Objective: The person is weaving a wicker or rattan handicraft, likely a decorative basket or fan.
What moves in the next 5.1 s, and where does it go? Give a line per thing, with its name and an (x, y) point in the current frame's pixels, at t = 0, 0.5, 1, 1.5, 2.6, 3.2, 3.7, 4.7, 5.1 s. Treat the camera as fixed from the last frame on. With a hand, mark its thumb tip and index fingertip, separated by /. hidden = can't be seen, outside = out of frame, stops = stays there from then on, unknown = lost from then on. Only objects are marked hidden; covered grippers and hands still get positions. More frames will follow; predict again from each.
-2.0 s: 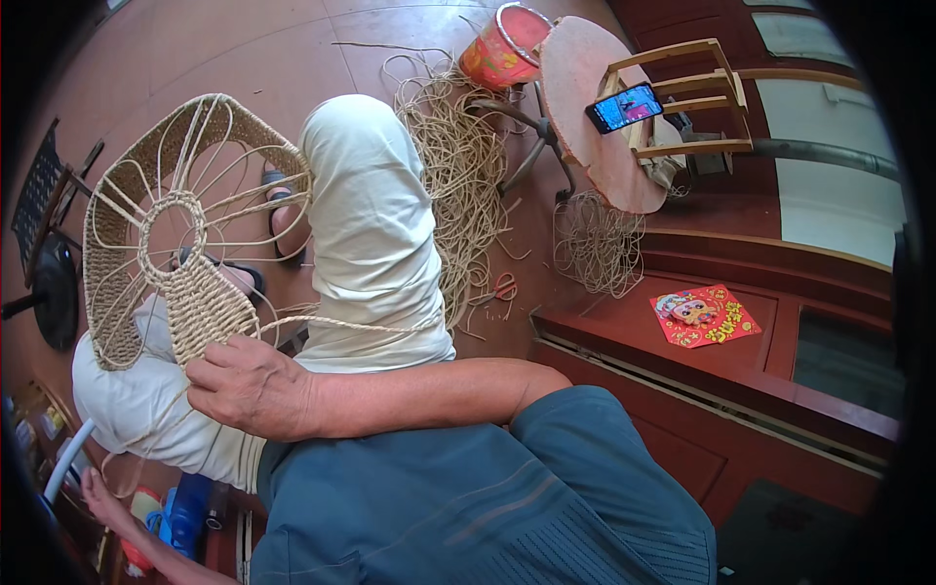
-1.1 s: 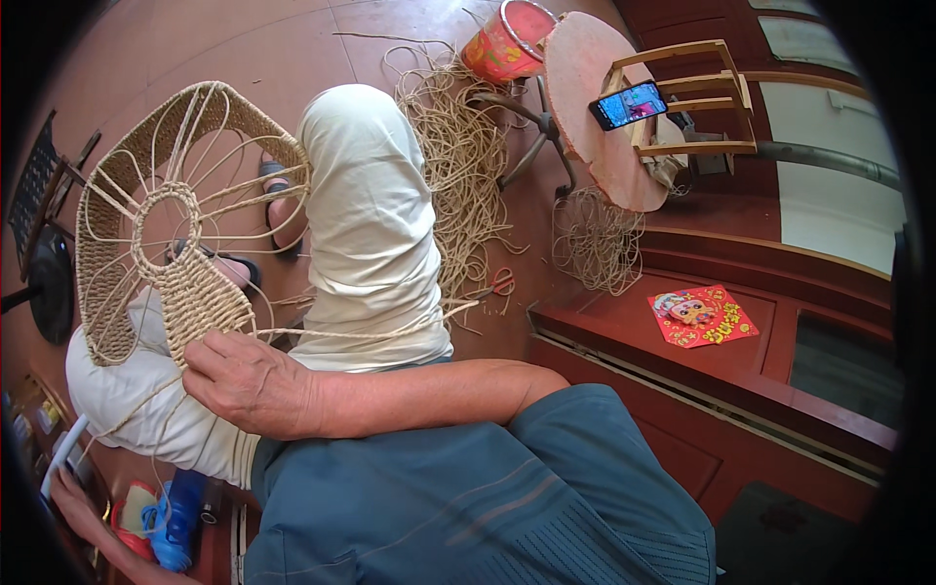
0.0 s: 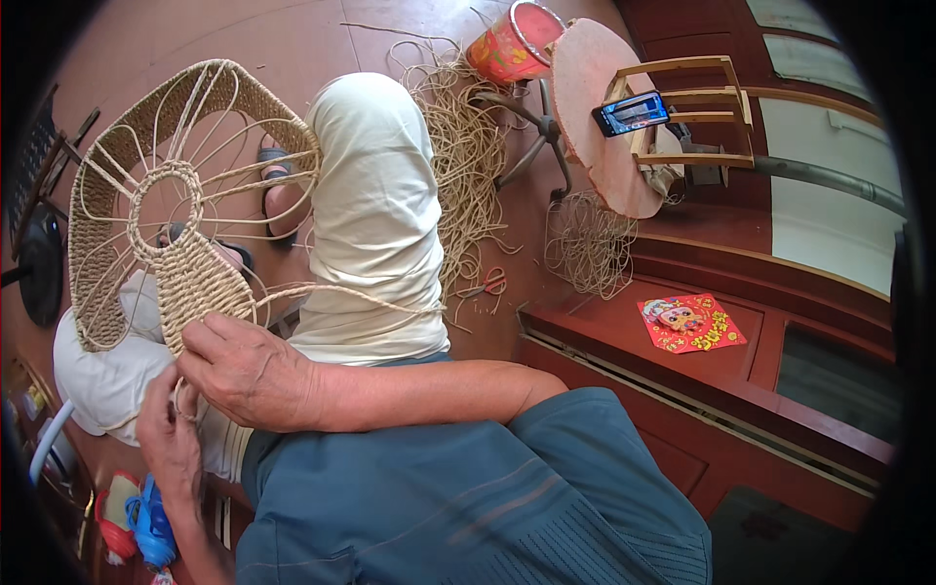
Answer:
woven basket frame: (173, 208) (172, 207) (172, 206) (172, 206) (171, 208) (172, 208) (174, 205) (170, 229) (159, 237)
long weaving cord: (314, 288) (245, 340) (171, 404) (151, 379) (141, 388) (159, 396) (150, 380) (182, 413) (131, 367)
right hand: (209, 388)/(202, 368) (202, 384)/(198, 369) (204, 378)/(198, 363) (204, 377)/(195, 352) (209, 391)/(213, 372) (209, 390)/(209, 370) (209, 394)/(204, 380) (207, 369)/(209, 360) (205, 343)/(211, 332)

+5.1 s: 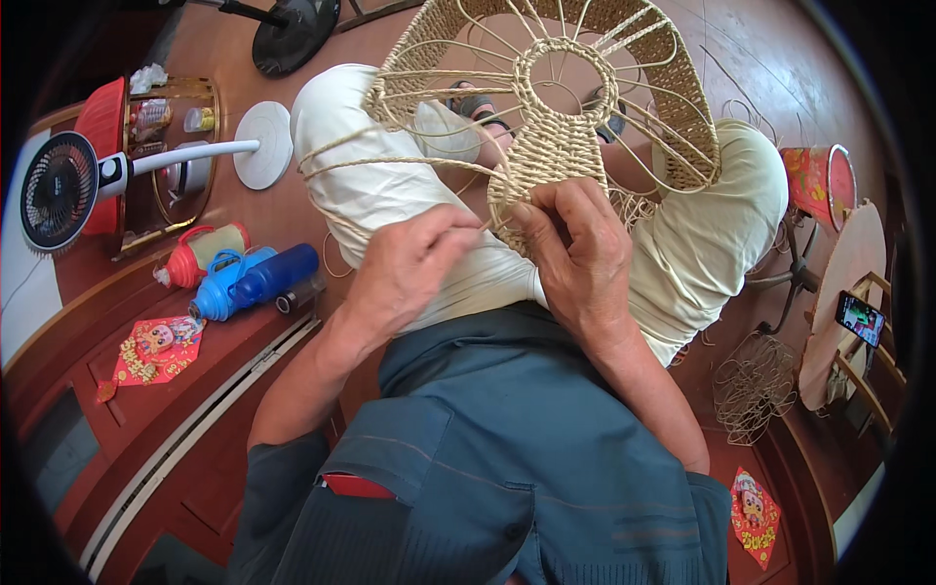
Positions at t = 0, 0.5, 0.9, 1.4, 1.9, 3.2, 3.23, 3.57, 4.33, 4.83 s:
woven basket frame: (559, 95) (568, 93) (566, 95) (565, 98) (564, 96) (561, 98) (562, 98) (563, 96) (568, 92) (582, 88)
long weaving cord: (409, 161) (325, 224) (413, 153) (414, 153) (416, 137) (414, 172) (416, 172) (413, 174) (393, 190) (538, 222)
left hand: (468, 245)/(469, 234) (126, 266)/(123, 267) (435, 247)/(443, 221) (318, 201)/(326, 172) (470, 262)/(496, 210) (488, 248)/(508, 217) (485, 247)/(509, 215) (479, 245)/(511, 205) (495, 229)/(515, 204) (513, 224)/(528, 213)
right hand: (524, 210)/(539, 208) (524, 206)/(537, 201) (524, 208)/(537, 205) (531, 207)/(545, 201) (529, 194)/(541, 191) (544, 220)/(536, 190) (543, 220)/(535, 191) (535, 225)/(529, 192) (536, 246)/(524, 189) (531, 246)/(529, 174)

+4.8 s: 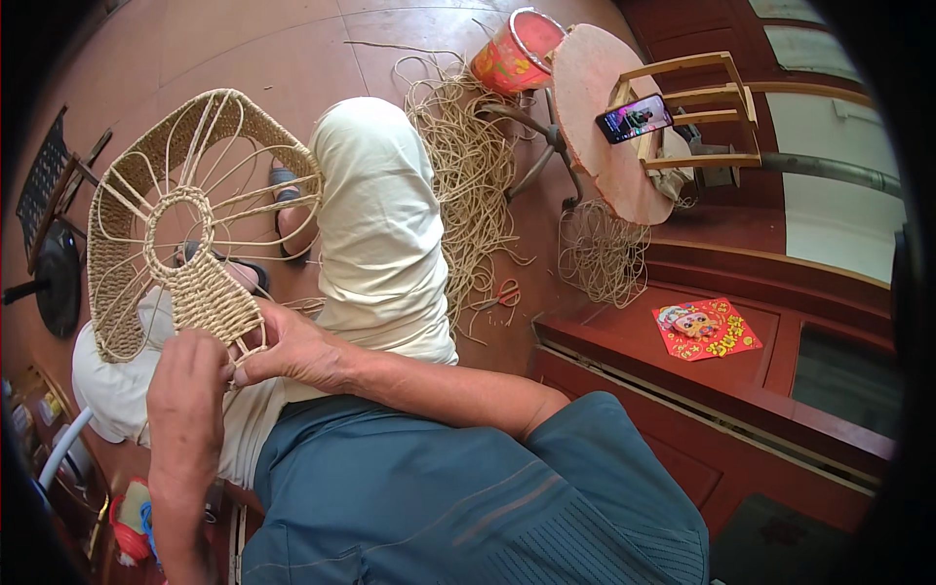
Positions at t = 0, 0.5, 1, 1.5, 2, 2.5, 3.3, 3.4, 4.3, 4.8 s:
woven basket frame: (187, 231) (188, 227) (185, 230) (182, 251) (179, 252) (181, 253) (187, 246) (187, 241) (190, 226) (193, 227)
long weaving cord: (234, 355) (250, 354) (243, 373) (251, 320) (260, 282) (266, 256) (245, 253) (256, 254) (176, 267) (182, 277)
left hand: (220, 373)/(216, 362) (231, 369)/(231, 310) (213, 383)/(229, 349) (216, 377)/(210, 360) (247, 387)/(240, 354) (248, 386)/(240, 347) (254, 381)/(244, 345) (255, 384)/(244, 348) (239, 379)/(235, 352) (239, 376)/(236, 352)
right hand: (240, 378)/(213, 321) (246, 360)/(254, 288) (234, 372)/(233, 351) (296, 272)/(288, 295) (355, 163)/(327, 180) (294, 320)/(288, 302) (275, 319)/(267, 292) (269, 332)/(259, 302) (248, 340)/(232, 319) (252, 339)/(245, 314)

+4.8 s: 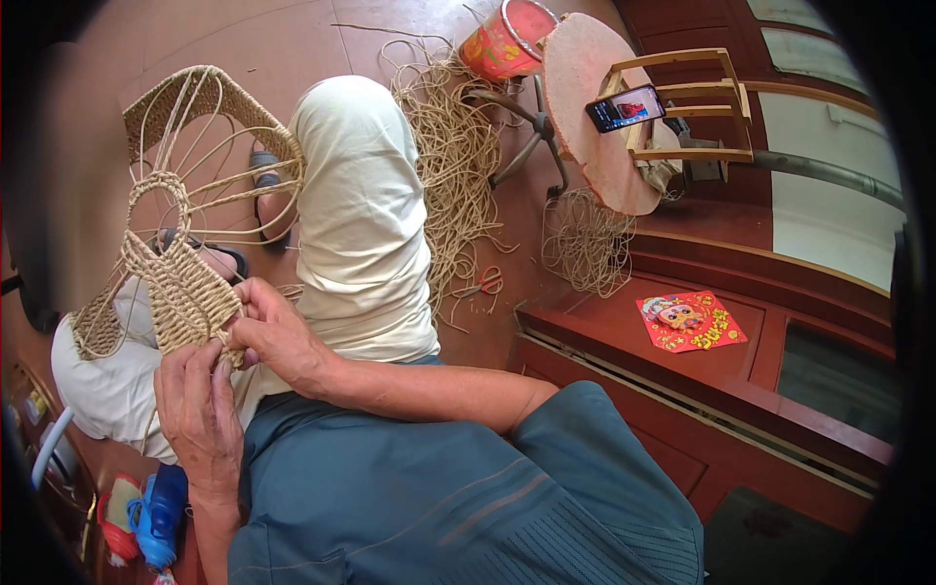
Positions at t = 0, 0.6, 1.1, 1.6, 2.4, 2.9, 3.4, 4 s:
woven basket frame: (170, 214) (165, 217) (164, 220) (161, 221) (163, 219) (149, 226) stops
long weaving cord: (158, 266) (162, 422) (153, 428) (151, 433) (154, 432) (252, 306) (440, 206) (268, 307)
left hand: (217, 369)/(213, 344) (236, 368)/(226, 347) (238, 364)/(229, 342) (237, 359)/(227, 340) (239, 355)/(229, 343) (236, 361)/(231, 337) (250, 343)/(245, 319) (248, 352)/(249, 325)
right hand: (230, 330)/(223, 304) (245, 322)/(233, 293) (256, 322)/(247, 294) (247, 320)/(236, 291) (256, 314)/(257, 271) (276, 282)/(273, 260) (588, 148)/(591, 142) (318, 286)/(302, 265)

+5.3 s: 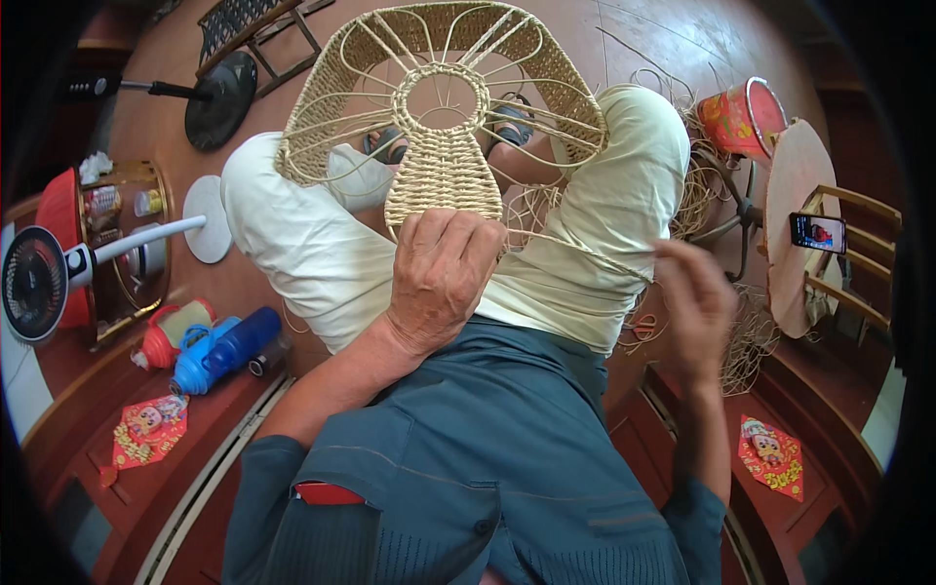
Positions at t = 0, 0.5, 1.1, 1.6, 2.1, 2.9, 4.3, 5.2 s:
long weaving cord: (585, 252) (503, 236) (600, 252) (602, 258) (599, 256) (602, 257) (603, 220) (615, 316)
left hand: (489, 246)/(496, 234) (478, 249)/(497, 200) (477, 249)/(491, 202) (474, 251)/(471, 205) (453, 260)/(435, 199) (448, 246)/(445, 200) (478, 239)/(492, 228) (488, 242)/(491, 234)
right hand: (674, 275)/(670, 255) (507, 241)/(504, 204) (501, 233)/(496, 201) (488, 225)/(474, 191) (459, 224)/(473, 182) (474, 223)/(471, 197) (706, 210)/(709, 195) (801, 476)/(792, 477)

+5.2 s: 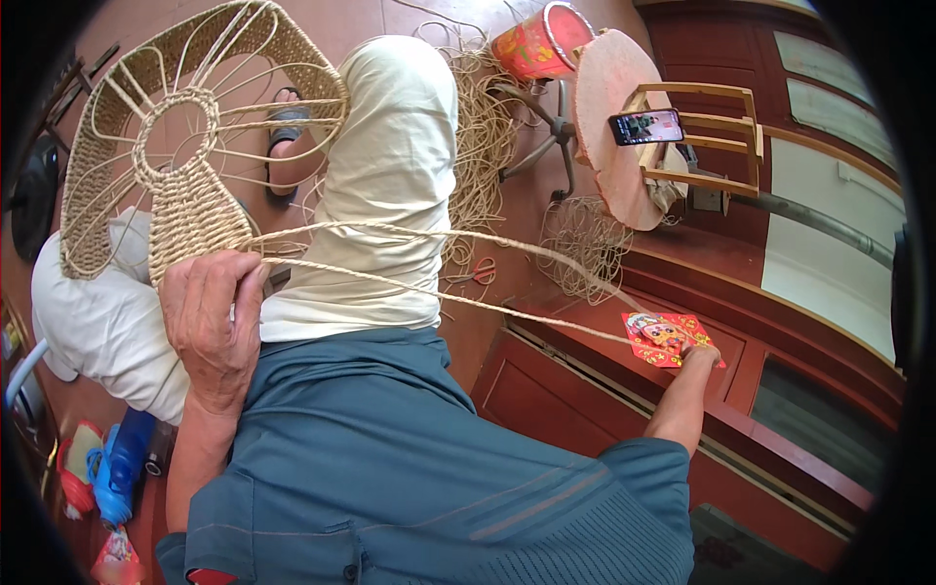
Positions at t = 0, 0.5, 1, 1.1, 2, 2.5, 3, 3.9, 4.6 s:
woven basket frame: (184, 143) (179, 157) (175, 160) (174, 159) (177, 157) (174, 157) (172, 155) (187, 130) (174, 155)
long weaving cord: (453, 271) (413, 269) (337, 272) (331, 271) (357, 205) (341, 206) (333, 189) (370, 194) (155, 266)
left hand: (255, 267)/(250, 259) (257, 262)/(258, 259) (252, 263)/(250, 208) (251, 262)/(250, 206) (261, 270)/(259, 256) (214, 294)/(208, 274) (198, 284)/(192, 263) (212, 279)/(211, 257) (110, 301)/(97, 288)
right hand: (712, 345)/(703, 349) (639, 222)/(642, 206) (371, 210)/(362, 197) (358, 257)/(346, 240) (289, 262)/(281, 242) (266, 254)/(258, 251) (260, 245)/(260, 222) (239, 254)/(236, 215) (258, 289)/(224, 272)

